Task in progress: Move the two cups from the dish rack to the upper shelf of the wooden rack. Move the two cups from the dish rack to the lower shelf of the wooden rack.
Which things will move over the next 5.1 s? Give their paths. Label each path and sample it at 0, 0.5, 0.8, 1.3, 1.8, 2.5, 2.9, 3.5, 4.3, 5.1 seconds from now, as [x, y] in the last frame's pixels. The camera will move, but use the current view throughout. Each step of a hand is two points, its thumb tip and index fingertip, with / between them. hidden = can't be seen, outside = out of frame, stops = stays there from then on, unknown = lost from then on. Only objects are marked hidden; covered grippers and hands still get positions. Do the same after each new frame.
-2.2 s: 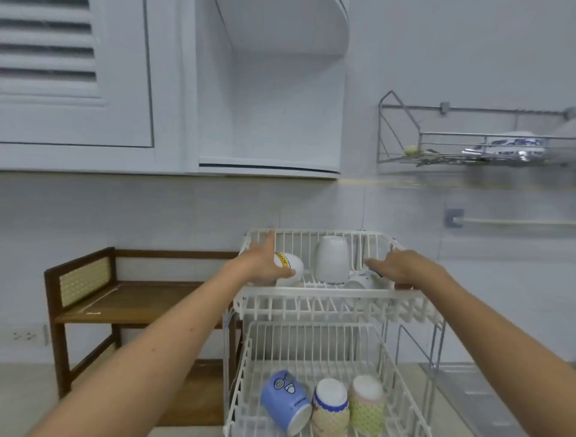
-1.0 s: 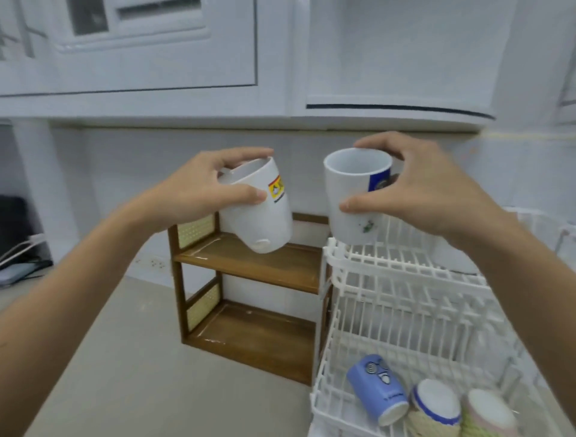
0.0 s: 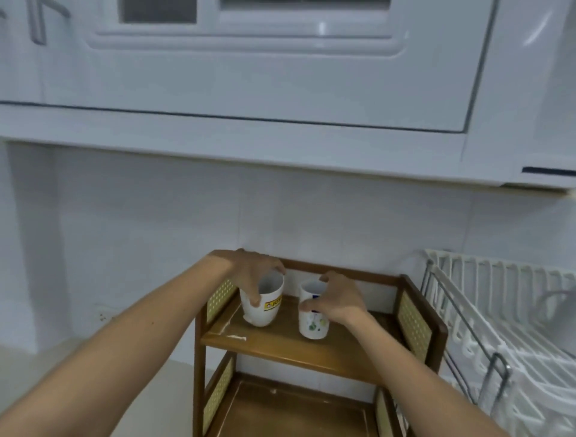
small white Jotun mug: [563, 323] hidden hidden hidden hidden outside outside outside outside [292, 424]
blue cartoon mug: outside outside outside outside outside outside outside outside outside [244, 409]
left hand: [259, 303]/[284, 269] [281, 300]/[271, 269] [267, 297]/[269, 266] [274, 294]/[274, 263] [403, 287]/[401, 259] outside outside outside outside [254, 422]/[237, 415]
right hand: [299, 307]/[322, 279] [304, 302]/[317, 280] [304, 303]/[315, 284] [297, 302]/[314, 286] [430, 252]/[442, 243] outside/[558, 303] outside unknown

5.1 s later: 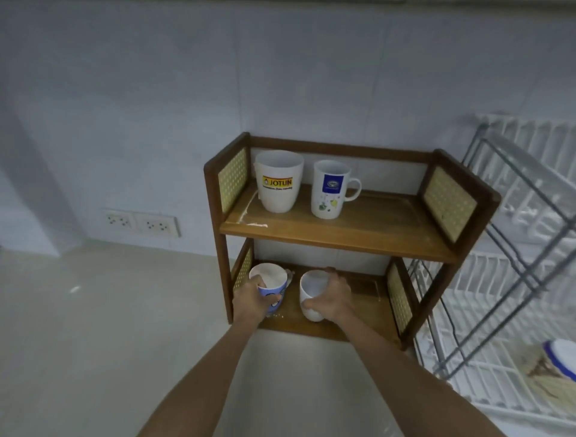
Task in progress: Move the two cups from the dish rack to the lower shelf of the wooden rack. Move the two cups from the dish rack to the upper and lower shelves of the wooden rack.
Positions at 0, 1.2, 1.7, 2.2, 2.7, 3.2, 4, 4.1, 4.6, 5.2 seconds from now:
cream mug with blue base: [551, 371] [551, 371] [566, 359] [517, 349] outside [398, 412] [323, 321] [327, 316] [351, 299] [363, 302]
green patterned anchor mug: outside outside outside outside outside outside [394, 197] [394, 196] [398, 201] [398, 201]
left hand: [280, 295]/[264, 291] [484, 420]/[509, 423] [544, 384]/outside [501, 352]/[532, 351] outside outside/[397, 388] [344, 332]/[309, 296] [347, 330]/[314, 293] [373, 314]/[338, 281] [382, 319]/[349, 287]
right hand: [301, 302]/[323, 271] [554, 386]/[543, 368] outside outside outside outside [368, 193]/[421, 177] [368, 192]/[419, 179] [364, 387]/[386, 355] [352, 407]/[376, 371]

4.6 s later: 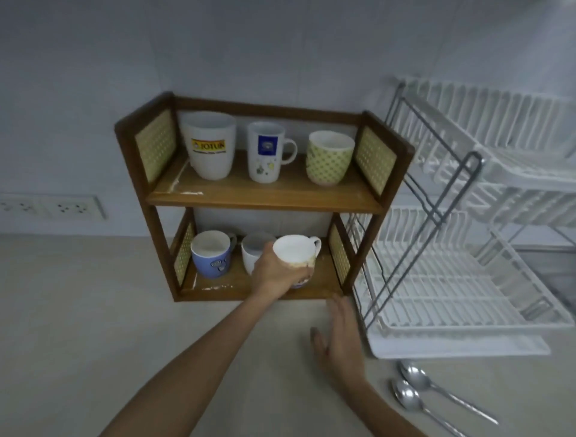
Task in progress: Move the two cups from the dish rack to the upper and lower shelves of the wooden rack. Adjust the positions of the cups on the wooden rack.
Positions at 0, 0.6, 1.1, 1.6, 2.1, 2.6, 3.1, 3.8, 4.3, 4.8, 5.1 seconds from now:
large white Jotun mug: [210, 145] [210, 145] [210, 145] [212, 137] [193, 83] [193, 83] [193, 83] [193, 83] [193, 83] [200, 130] [197, 139]
cream mug with blue base: [295, 259] [308, 261] stops
left hand: [315, 269]/[282, 244] [325, 274]/[294, 249] [307, 223]/[318, 217] [234, 133]/[217, 101] [273, 132]/[256, 103] [276, 140]/[264, 114] [283, 129]/[244, 122] [292, 127]/[277, 108] [296, 131]/[273, 118] [217, 137]/[231, 114] [206, 141]/[228, 118]
right hand: [311, 334]/[329, 303] [302, 354]/[322, 319] [301, 294]/[298, 277] [261, 146]/[264, 115] [318, 160]/[318, 128] [349, 160]/[309, 140] [323, 158]/[311, 130] [323, 160]/[309, 129] [327, 160]/[310, 130] [252, 132]/[254, 107] [253, 139]/[254, 116]

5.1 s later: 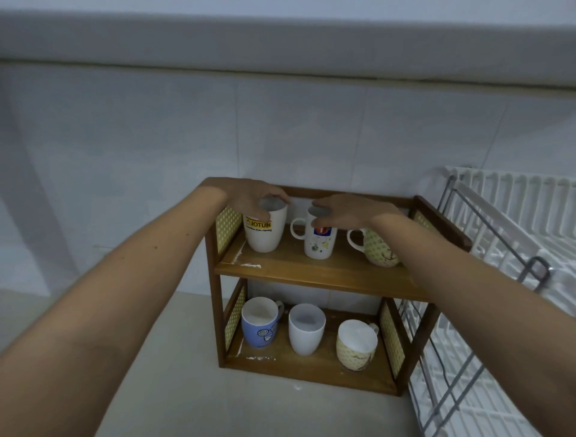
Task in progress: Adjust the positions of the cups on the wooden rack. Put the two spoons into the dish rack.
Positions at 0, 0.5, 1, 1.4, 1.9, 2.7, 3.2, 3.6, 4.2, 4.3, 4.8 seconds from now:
cream mug with blue base: [356, 344] [356, 344] [356, 344] [356, 344] [356, 344] [358, 344] [360, 339] [366, 333] [366, 339] stops
left hand: [269, 222]/[289, 202] [266, 338]/[275, 332] [270, 329]/[265, 298] [281, 312]/[255, 303] [279, 328]/[268, 300] [329, 332]/[313, 301] [324, 334]/[315, 299] [324, 355]/[316, 318] outside outside outside
right hand: [310, 222]/[311, 200] [315, 343]/[318, 345] [295, 330]/[296, 301] [308, 327]/[294, 308] [314, 335]/[297, 303] [357, 352]/[348, 321] [367, 352]/[349, 318] [349, 356]/[347, 316] outside outside outside

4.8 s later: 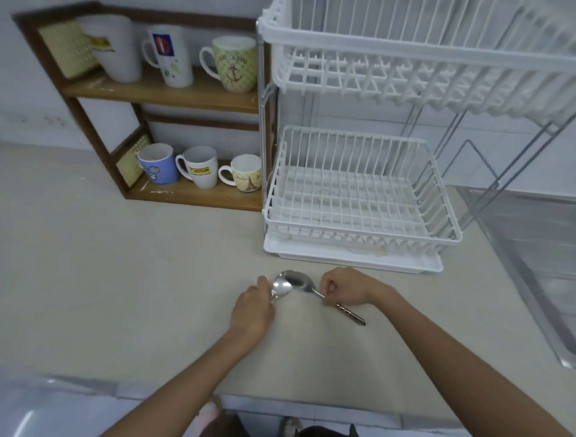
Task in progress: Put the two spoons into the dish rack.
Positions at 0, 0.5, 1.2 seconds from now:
metal spoon: [320, 295] [353, 182] [322, 191]
metal spoon: [275, 294] [315, 194] [301, 202]
left hand: [264, 299]/[264, 289] [319, 192]/[319, 195] [301, 208]/[296, 210]
right hand: [327, 302]/[324, 299] [343, 191]/[346, 192] [314, 206]/[317, 203]

